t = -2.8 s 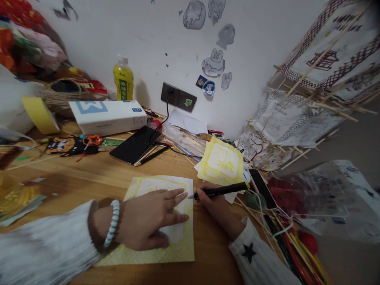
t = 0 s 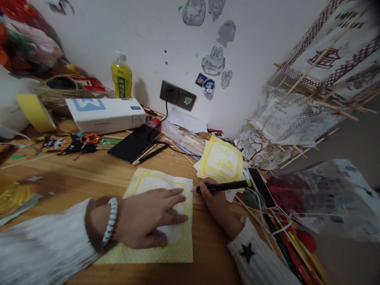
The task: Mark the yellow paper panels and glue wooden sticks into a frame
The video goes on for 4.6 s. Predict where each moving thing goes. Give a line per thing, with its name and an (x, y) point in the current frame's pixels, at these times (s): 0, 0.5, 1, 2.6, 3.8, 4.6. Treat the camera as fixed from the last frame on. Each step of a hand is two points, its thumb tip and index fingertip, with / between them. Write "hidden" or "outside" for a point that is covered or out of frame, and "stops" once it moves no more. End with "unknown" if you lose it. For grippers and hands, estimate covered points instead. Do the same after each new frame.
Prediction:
black marker with yellow end: (223, 187) (220, 187) (221, 185) (220, 206) (219, 187) (223, 185)
left hand: (163, 244)/(189, 220) (163, 243)/(188, 219) (163, 243)/(188, 220) (176, 214)/(182, 203) (170, 240)/(188, 209) (170, 239)/(188, 208)
right hand: (201, 184)/(200, 189) (197, 186)/(196, 190) (201, 184)/(200, 191) (199, 186)/(196, 179) (199, 190)/(199, 197) (204, 183)/(203, 191)

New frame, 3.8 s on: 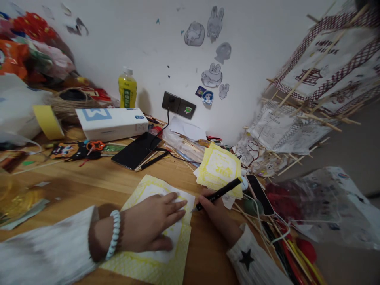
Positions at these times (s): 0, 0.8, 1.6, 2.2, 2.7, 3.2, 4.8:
black marker with yellow end: (218, 194) (222, 192) (221, 194) (221, 196) (227, 193) (226, 198) (180, 186)
yellow-bordered paper panel: (154, 227) (154, 227) (154, 227) (154, 227) (154, 227) hidden (166, 171)
right hand: (198, 196)/(198, 204) (203, 190)/(202, 197) unknown

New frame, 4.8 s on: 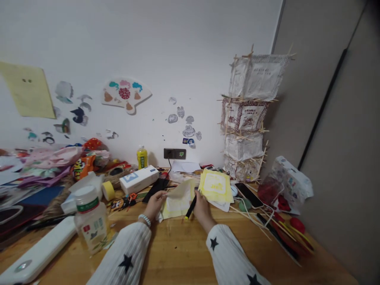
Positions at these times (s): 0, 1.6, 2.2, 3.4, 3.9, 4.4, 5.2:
black marker with yellow end: (191, 208) (196, 200) (191, 203) hidden (217, 201) (210, 200) (203, 198)
yellow-bordered paper panel: (179, 199) (182, 192) (181, 193) (187, 195) (187, 196) (186, 199) (188, 203)
right hand: (192, 202)/(193, 191) (200, 190)/(197, 182) (195, 193)/(192, 186) unknown

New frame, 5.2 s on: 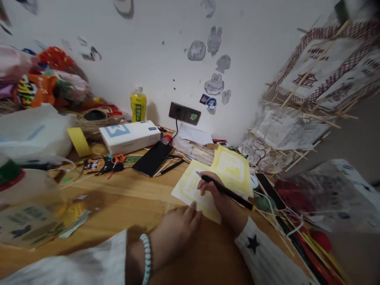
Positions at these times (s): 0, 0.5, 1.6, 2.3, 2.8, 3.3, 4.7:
black marker with yellow end: (224, 190) (230, 191) (226, 191) (228, 191) (233, 198) (234, 195) (232, 205)
left hand: (191, 226)/(199, 215) (182, 225)/(195, 213) (181, 225)/(192, 216) (180, 226)/(192, 215) (179, 224)/(193, 214) (178, 223)/(192, 213) (188, 236)/(199, 225)
right hand: (211, 184)/(203, 176) (210, 188)/(209, 190) (206, 197)/(210, 205) (208, 198)/(212, 206) (210, 199)/(212, 205) (212, 197)/(214, 204) (206, 200)/(203, 199)

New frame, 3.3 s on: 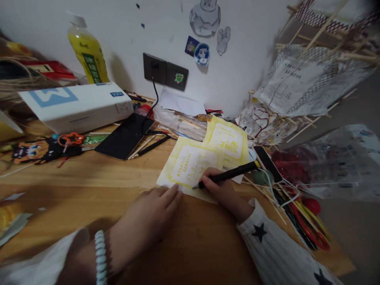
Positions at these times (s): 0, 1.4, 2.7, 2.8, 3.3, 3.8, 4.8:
black marker with yellow end: (227, 175) (225, 189) (218, 176) (218, 177) (220, 175) (218, 173) (212, 169)
yellow-bordered paper panel: (191, 168) (186, 171) stops
left hand: (163, 209)/(180, 195) (173, 222)/(187, 208) (179, 223)/(185, 211) (179, 223)/(185, 211) (177, 223)/(184, 209) (178, 223)/(183, 209) (178, 223)/(181, 213)
right hand: (202, 178)/(204, 186) (193, 185)/(190, 183) (190, 183)/(195, 190) (190, 184)/(195, 190) (193, 182)/(197, 189) (189, 178)/(194, 185) (183, 178)/(188, 186)

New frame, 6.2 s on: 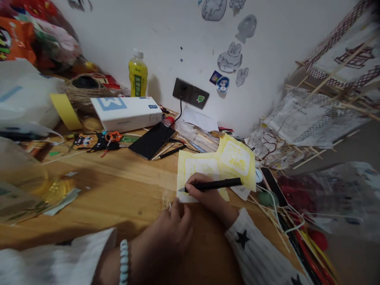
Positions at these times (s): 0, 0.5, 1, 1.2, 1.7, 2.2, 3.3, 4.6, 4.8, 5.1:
black marker with yellow end: (212, 185) (214, 183) (214, 178) (215, 182) (213, 182) (213, 181) (211, 185) (220, 210) (223, 210) (243, 205)
yellow-bordered paper panel: (201, 176) (201, 176) (202, 176) (201, 176) (201, 177) (201, 176) (201, 176) (198, 176) (193, 180) (194, 179)
left hand: (187, 227)/(189, 217) (187, 226)/(189, 214) (187, 227)/(187, 216) (186, 226)/(186, 218) (187, 228)/(187, 218) (188, 230)/(187, 220) (187, 235)/(187, 226) (174, 177)/(178, 180) (177, 184)/(185, 183) (179, 193)/(187, 189)
right hand: (186, 187)/(188, 191) (189, 185)/(193, 191) (193, 188)/(198, 194) (190, 185)/(193, 192) (188, 187)/(192, 193) (190, 186)/(194, 194) (184, 192)/(187, 196) (205, 198)/(200, 183) (204, 199)/(198, 185) (218, 188)/(215, 180)

